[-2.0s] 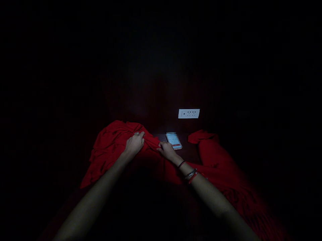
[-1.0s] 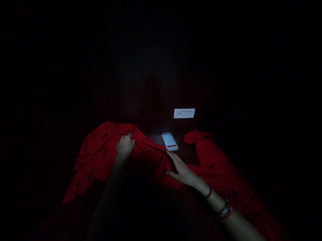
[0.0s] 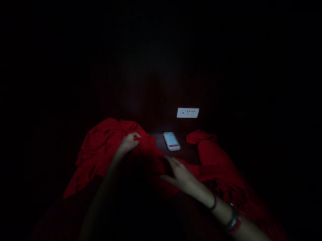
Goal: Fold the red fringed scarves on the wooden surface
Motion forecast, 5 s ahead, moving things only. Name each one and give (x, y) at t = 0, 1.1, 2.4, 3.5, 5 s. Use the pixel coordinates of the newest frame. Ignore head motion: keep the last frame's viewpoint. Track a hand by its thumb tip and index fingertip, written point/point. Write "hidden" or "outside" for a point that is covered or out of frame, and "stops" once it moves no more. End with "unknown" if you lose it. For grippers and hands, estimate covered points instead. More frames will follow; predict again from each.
red fringed scarf: (147, 155) (148, 153) (151, 152) (151, 160) (161, 166)
left hand: (138, 142)/(141, 140) (145, 138)/(146, 129) (146, 135)/(145, 131) (130, 154)/(132, 150) (156, 156)/(155, 155)
right hand: (161, 175)/(163, 154) (155, 148)/(153, 140) (168, 145)/(164, 136) (166, 149)/(165, 146) (178, 163)/(175, 164)

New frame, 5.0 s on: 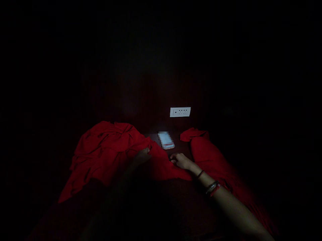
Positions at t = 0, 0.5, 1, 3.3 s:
red fringed scarf: (156, 165) (157, 162) (156, 162) (144, 167)
left hand: (151, 155)/(150, 154) (152, 150)/(149, 142) (152, 151)/(150, 136) (126, 158)/(123, 162)
right hand: (172, 161)/(170, 161) (168, 154)/(167, 148) (167, 149)/(162, 143) (143, 156)/(140, 157)

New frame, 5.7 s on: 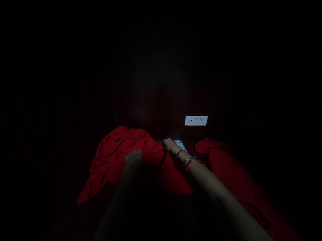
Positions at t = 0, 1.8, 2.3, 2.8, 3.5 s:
red fringed scarf: (160, 169) (162, 179) (163, 179) (160, 171) (162, 168)
right hand: (166, 147)/(163, 145) (171, 171)/(166, 171) (170, 168)/(166, 168) (195, 198)/(190, 176) (199, 199)/(193, 183)

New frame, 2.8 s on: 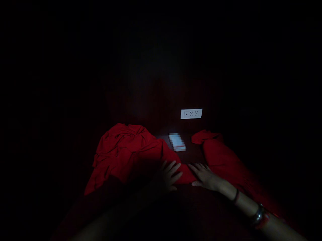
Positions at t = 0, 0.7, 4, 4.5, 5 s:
red fringed scarf: (158, 163) (160, 159) (165, 167) stops
left hand: (177, 188)/(181, 171) (172, 176)/(181, 168) (181, 186)/(179, 188) (180, 190)/(177, 192) (178, 189)/(178, 190)
right hand: (190, 184)/(186, 165) (194, 184)/(189, 171) (189, 173)/(188, 172) (183, 162)/(182, 161) unknown

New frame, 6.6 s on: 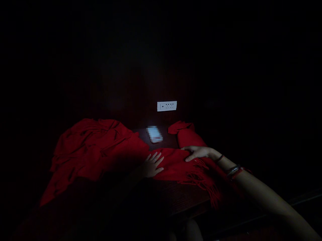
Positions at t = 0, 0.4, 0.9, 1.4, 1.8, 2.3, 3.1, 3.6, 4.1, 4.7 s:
red fringed scarf: (143, 158) (143, 157) (144, 158) (145, 160) (145, 159) (146, 161) (145, 159) (143, 157) (139, 157) (130, 152)
left hand: (163, 169)/(164, 158) (163, 167)/(165, 158) (162, 172)/(170, 169) (170, 182)/(173, 172) (171, 173)/(177, 169) (174, 184)/(177, 177) (151, 174)/(153, 174) (147, 175)/(155, 166) (115, 154)/(114, 151) (104, 147)/(108, 147)
right hand: (185, 160)/(179, 155) (181, 154)/(179, 152) unknown

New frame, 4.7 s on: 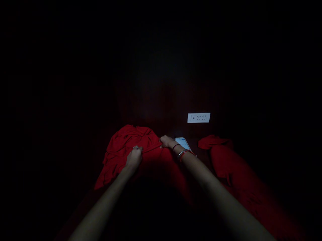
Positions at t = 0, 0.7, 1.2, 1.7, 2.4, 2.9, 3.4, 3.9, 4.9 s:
left hand: (139, 152)/(142, 153) (147, 147)/(149, 147) (160, 146)/(159, 144) (159, 145)/(159, 145) (158, 144)/(159, 145) (155, 145)/(158, 147) (156, 142)/(158, 142) (154, 147)/(153, 146) (149, 149)/(149, 150)
right hand: (161, 148)/(160, 145) (174, 145)/(168, 145) (172, 144)/(167, 146) (170, 146)/(169, 147) (165, 149)/(166, 149) (166, 150)/(165, 149) (158, 151)/(166, 145) (169, 148)/(169, 148) (172, 151)/(171, 148)

